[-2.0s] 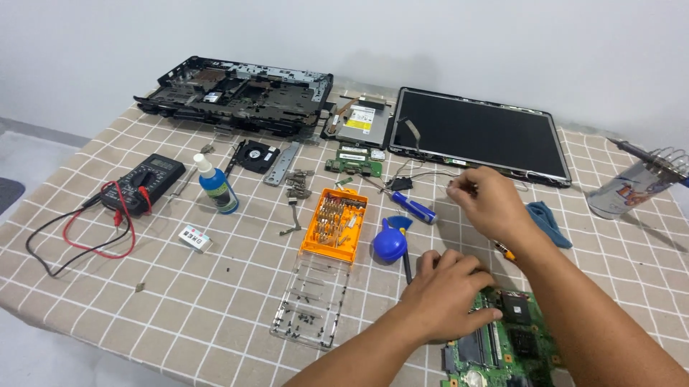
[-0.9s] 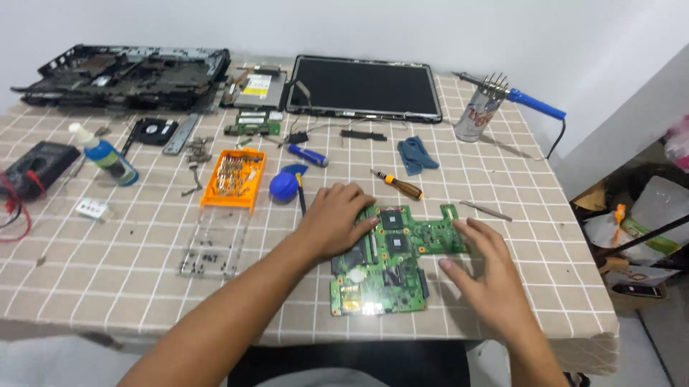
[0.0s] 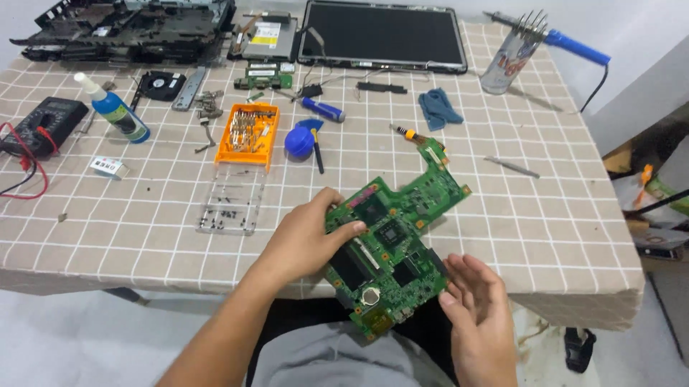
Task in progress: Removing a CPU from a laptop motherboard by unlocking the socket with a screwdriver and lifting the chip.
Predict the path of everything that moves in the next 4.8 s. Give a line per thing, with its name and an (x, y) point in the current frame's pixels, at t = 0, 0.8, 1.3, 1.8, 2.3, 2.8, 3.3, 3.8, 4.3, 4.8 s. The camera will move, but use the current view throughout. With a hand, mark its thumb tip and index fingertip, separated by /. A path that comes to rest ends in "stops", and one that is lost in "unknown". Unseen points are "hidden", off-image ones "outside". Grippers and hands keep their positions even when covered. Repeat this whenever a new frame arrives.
green laptop motherboard: (390, 247) (366, 295) (376, 295) (375, 293) (378, 292) (387, 299) stops
left hand: (362, 225)/(344, 211) (318, 303)/(313, 283) (327, 305)/(322, 281) (327, 304)/(321, 282) (330, 306)/(318, 280) (347, 316)/(331, 296) (349, 314)/(336, 301) (342, 302)/(334, 297) (317, 287)/(328, 297) (319, 295)/(322, 311)
right hand: (446, 295)/(467, 261) (416, 311)/(426, 264) (424, 315)/(443, 251) (426, 310)/(442, 260) (427, 309)/(462, 250) (437, 302)/(458, 257) (432, 302)/(460, 258) (438, 304)/(463, 261) (438, 325)/(493, 300) (436, 317)/(477, 279)

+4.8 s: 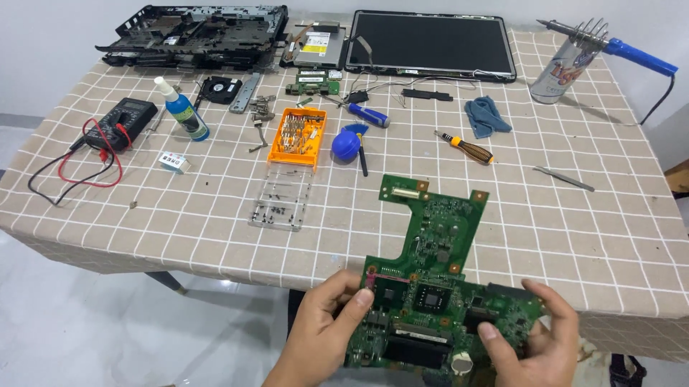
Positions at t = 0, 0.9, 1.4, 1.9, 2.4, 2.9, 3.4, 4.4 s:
green laptop motherboard: (436, 304) (434, 296) (445, 253) (435, 271) (429, 280) (428, 280) (425, 281) (423, 282)
orange and black screwdriver: (468, 148) (468, 148) (468, 148) (469, 162) (407, 235) (400, 239) (394, 243) (390, 240)
left hand: (368, 291)/(369, 306) (378, 293)/(386, 290) (391, 257)/(391, 239) (388, 275)/(389, 257) (385, 267)/(392, 246) (385, 271)/(391, 247) (384, 271)/(396, 251) (383, 273)/(382, 247)
right hand: (483, 324)/(527, 289) (481, 304)/(490, 264) (503, 164)/(511, 141) (471, 173)/(473, 146) (418, 248)/(401, 217) (412, 253)/(390, 219) (404, 255)/(384, 224) (396, 252)/(378, 219)

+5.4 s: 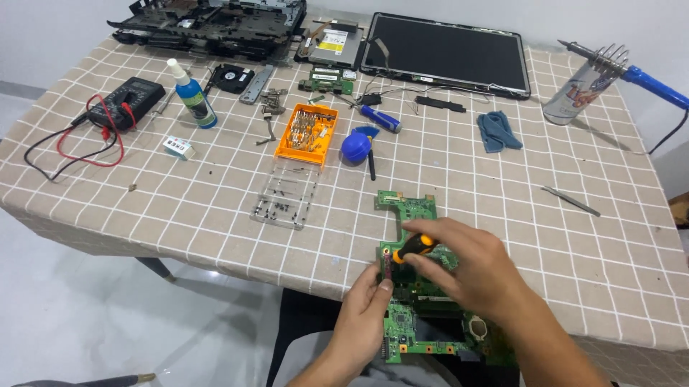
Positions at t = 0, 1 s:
green laptop motherboard: (426, 292) (468, 245)
orange and black screwdriver: (415, 247) (573, 220)
left hand: (389, 280)/(398, 255) (419, 228)/(420, 216)
right hand: (409, 261)/(408, 223) (564, 233)/(567, 215)

